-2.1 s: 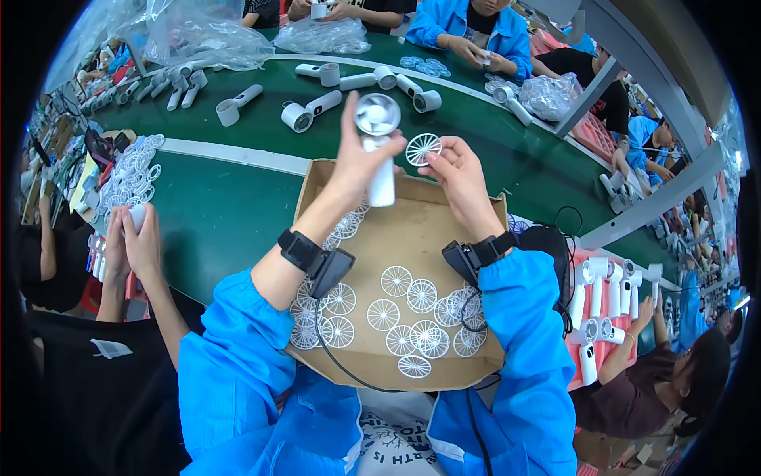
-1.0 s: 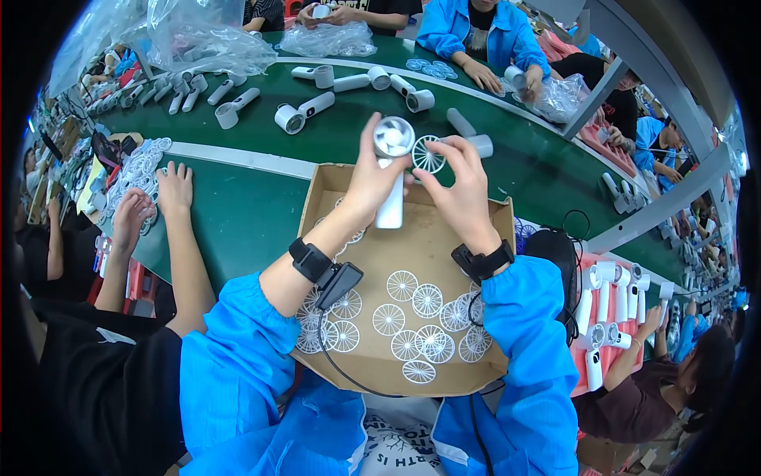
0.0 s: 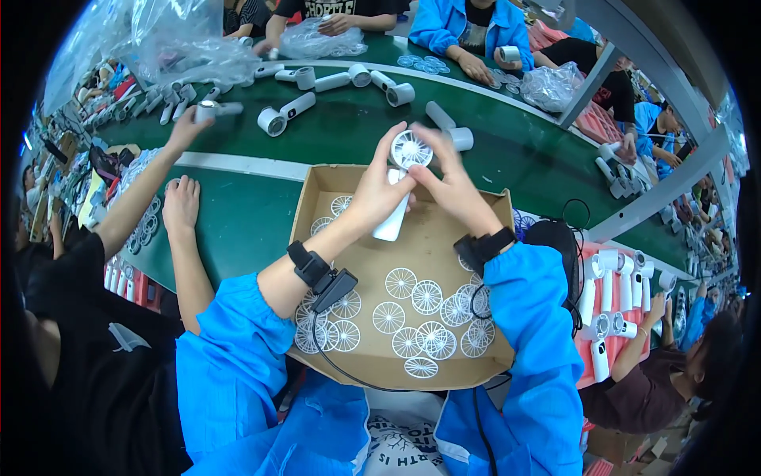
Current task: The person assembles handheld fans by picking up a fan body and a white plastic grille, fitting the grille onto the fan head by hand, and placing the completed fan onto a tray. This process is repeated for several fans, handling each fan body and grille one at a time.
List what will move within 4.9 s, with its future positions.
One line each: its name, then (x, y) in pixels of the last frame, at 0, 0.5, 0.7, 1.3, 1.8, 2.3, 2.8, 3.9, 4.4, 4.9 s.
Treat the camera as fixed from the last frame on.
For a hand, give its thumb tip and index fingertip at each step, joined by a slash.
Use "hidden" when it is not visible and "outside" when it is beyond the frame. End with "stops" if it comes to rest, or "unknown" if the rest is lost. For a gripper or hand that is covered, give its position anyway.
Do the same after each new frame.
white handheld fan: (400, 178) (433, 179) (414, 168) (276, 137) stops
white handheld fan: hidden hidden hidden (547, 149) (487, 123) (347, 148) (378, 146) (396, 168) (417, 170) (321, 135)
white handheld fan: hidden hidden hidden hidden hidden hidden hidden (569, 174) (569, 174) (585, 174)
round white plastic grille: (411, 150) (420, 154) (395, 134) hidden hidden hidden hidden hidden hidden hidden
round white plastic grille: hidden hidden hidden hidden (342, 205) (349, 218) (422, 146) hidden (426, 146) (314, 144)
left hand: (415, 179)/(402, 128) (423, 168)/(411, 123) (401, 149)/(388, 127) (389, 149)/(392, 136) (421, 168)/(425, 161) (373, 126)/(349, 117) (415, 152)/(367, 100) (415, 165)/(399, 115) (418, 158)/(408, 116) (406, 164)/(405, 142)
right hand: (415, 167)/(419, 134) (429, 146)/(423, 127) (409, 152)/(405, 140) (544, 127)/(540, 124) (491, 124)/(489, 126) (373, 222)/(358, 205) (425, 148)/(425, 131) unknown

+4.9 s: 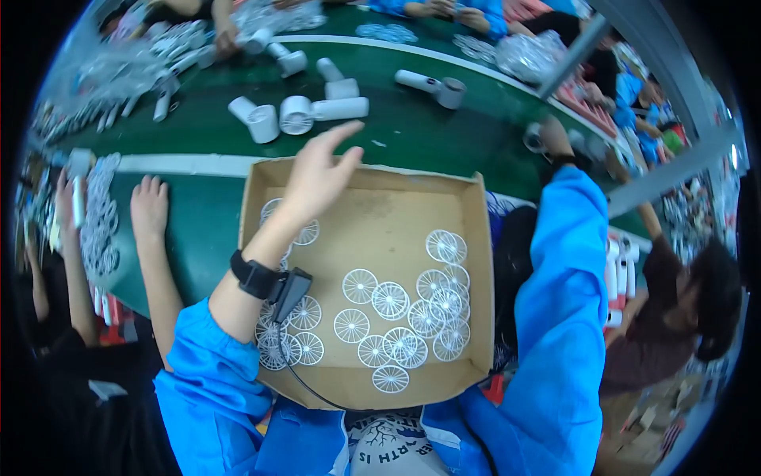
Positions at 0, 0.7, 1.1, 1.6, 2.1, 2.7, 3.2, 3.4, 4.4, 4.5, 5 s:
white handheld fan: (543, 140) (255, 148) (259, 147) (293, 142) (315, 151) (333, 162) (339, 165) (337, 163) (282, 96) stops
round white plastic grille: hidden (279, 239) (307, 232) (344, 137) (357, 124) (340, 135) (339, 136) (338, 134) hidden hidden hidden
left hand: (337, 156)/(335, 130) (301, 125)/(305, 124) (295, 129)/(252, 110) (335, 143)/(267, 88) (335, 144)/(295, 100) (349, 156)/(318, 103) (353, 161)/(326, 108) (353, 161)/(328, 108) (331, 164)/(336, 141) (355, 164)/(362, 148) (361, 154)/(366, 138)
right hand: (508, 128)/(513, 121) (347, 237)/(333, 218) (319, 226)/(303, 211) (351, 145)/(359, 120) (354, 144)/(361, 110) (346, 158)/(346, 127) (345, 159)/(341, 132) (345, 153)/(340, 121) (497, 97)/(498, 84) (542, 133)/(540, 121) (512, 118)/(511, 101)

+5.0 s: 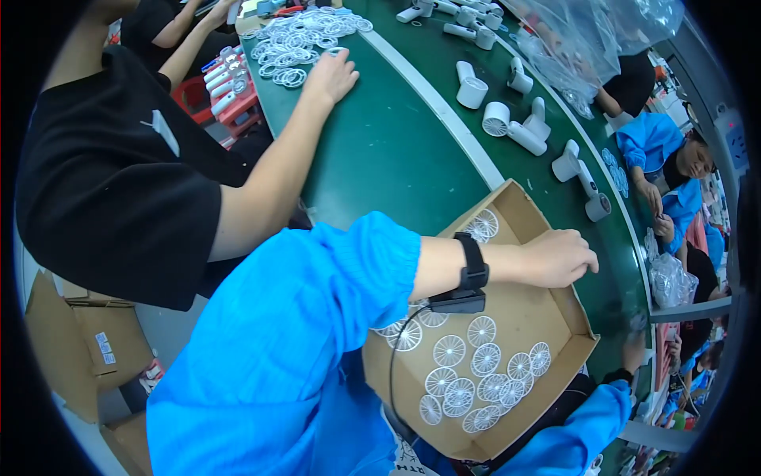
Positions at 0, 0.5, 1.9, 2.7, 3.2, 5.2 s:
white handheld fan: (636, 330) (565, 206) (608, 261) (589, 257) (582, 279) (629, 200)
white handheld fan: hidden hidden (655, 350) (655, 350) (655, 350) (615, 297)
left hand: (583, 273)/(591, 266) (583, 221)/(567, 166) (595, 277)/(611, 197) (590, 262)/(596, 196) (572, 271)/(598, 225) (572, 272)/(585, 266)
right hand: (632, 335)/(643, 323) (481, 310)/(482, 286) (596, 276)/(605, 260) (585, 279)/(613, 268) (575, 275)/(600, 265) (605, 307)/(611, 313)

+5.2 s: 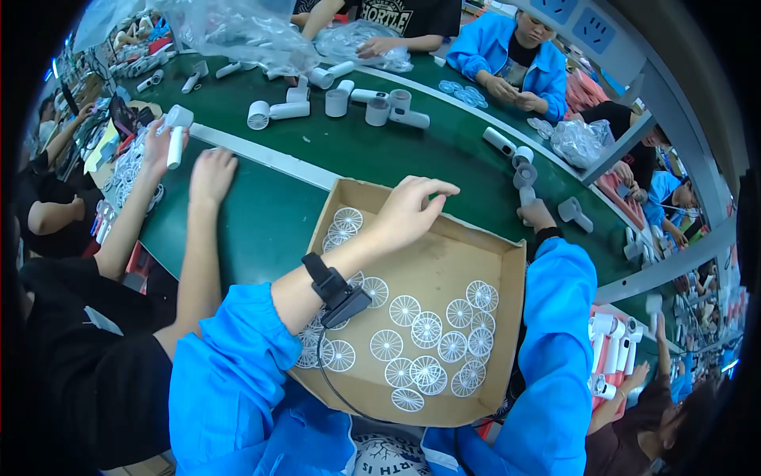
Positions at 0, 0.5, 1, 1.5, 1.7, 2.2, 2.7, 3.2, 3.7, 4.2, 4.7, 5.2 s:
white handheld fan: (526, 187) (378, 146) (408, 177) (418, 178) (417, 177) (408, 180) (407, 183) (419, 195) (419, 197) (432, 201) (419, 208) (385, 168)
round white plastic grille: (404, 311) (404, 311) (410, 270) (455, 186) (458, 182) (452, 179) (447, 182) (450, 179) (448, 179) (452, 178) (450, 187) (406, 143)
left hand: (443, 202)/(453, 188) (419, 160)/(405, 147) (427, 176)/(394, 131) (444, 189)/(394, 118) (444, 186)/(390, 117) (433, 174)/(384, 133) (430, 176)/(392, 133) (431, 198)/(421, 137) (433, 202)/(422, 141) (446, 183)/(441, 147) (454, 202)/(448, 161) (406, 157)/(402, 150)
right hand: (526, 200)/(537, 201) (401, 297)/(394, 264) (409, 271)/(400, 254) (454, 188)/(461, 171) (452, 191)/(466, 176) (438, 199)/(451, 171) (440, 201)/(452, 174) (440, 203)/(450, 174) (441, 205)/(448, 177) (451, 191)/(451, 161) (463, 178)/(449, 165) (434, 184)/(438, 169)

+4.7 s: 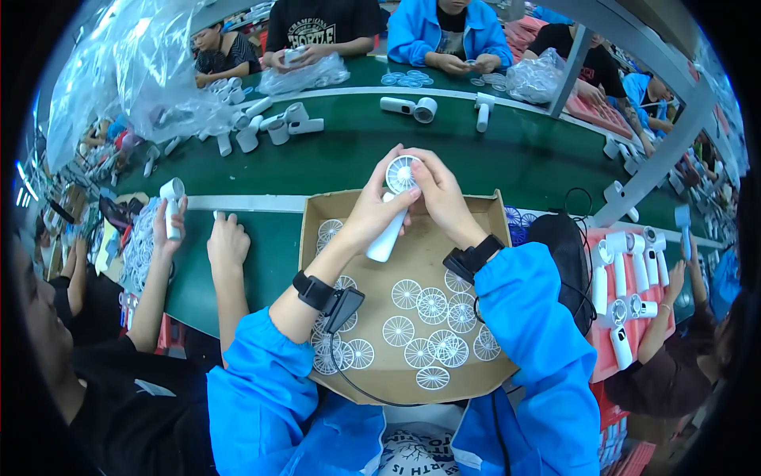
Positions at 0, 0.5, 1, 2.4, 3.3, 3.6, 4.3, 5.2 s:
white handheld fan: (395, 202) (359, 177) (305, 128) stops
white handheld fan: hidden hidden hidden hidden (603, 201) (603, 201) (603, 201) (394, 169)
round white plastic grille: (405, 174) (358, 149) hidden hidden hidden hidden hidden hidden
left hand: (415, 186)/(401, 151) (364, 161)/(363, 156) (400, 205)/(410, 196) (511, 257)/(502, 257) (405, 192)/(402, 186) (414, 194)/(403, 188) (425, 195)/(413, 200) (425, 156)/(412, 138)
right hand: (416, 161)/(402, 154) (395, 176)/(398, 161) (384, 236)/(390, 234) (520, 26)/(519, 41) (442, 181)/(448, 188) (446, 186)/(453, 192) (586, 155)/(589, 156) (419, 141)/(425, 118)

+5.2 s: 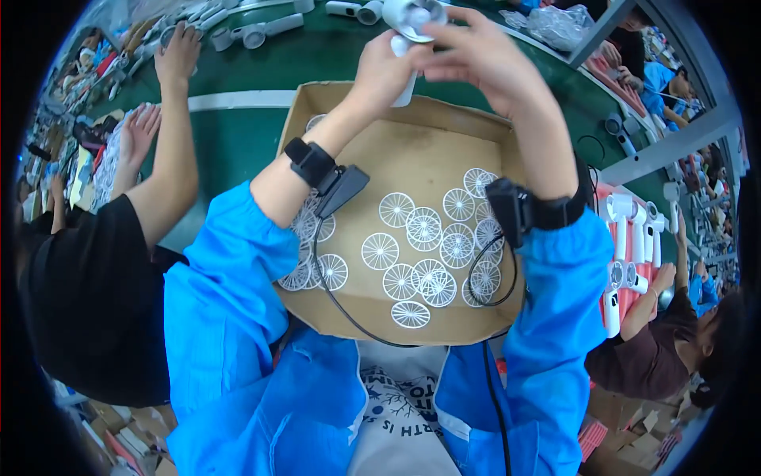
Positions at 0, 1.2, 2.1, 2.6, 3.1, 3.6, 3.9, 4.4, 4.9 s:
white handheld fan: (409, 42) (413, 19) (415, 73) (426, 78) (423, 80) (422, 74) (415, 73) (426, 81) (407, 53)
round white plastic grille: (396, 209) (445, 56) (446, 56) (434, 57) (436, 58) (432, 57) (431, 58) (439, 62) (436, 50)
left hand: (435, 57)/(422, 39) (433, 58)/outside (419, 75)/(393, 37) (426, 86)/(405, 37) (428, 90)/(418, 40) (433, 82)/(422, 35) (429, 81)/(417, 33) (435, 70)/(432, 41) (430, 63)/(424, 27)
right hand: (434, 36)/(442, 19) (437, 61)/(432, 48) (432, 74)/(444, 48) (424, 79)/(434, 55) (427, 82)/(434, 54) (428, 73)/(434, 37) (429, 70)/(438, 38) (437, 69)/(440, 38) (438, 64)/(448, 36)

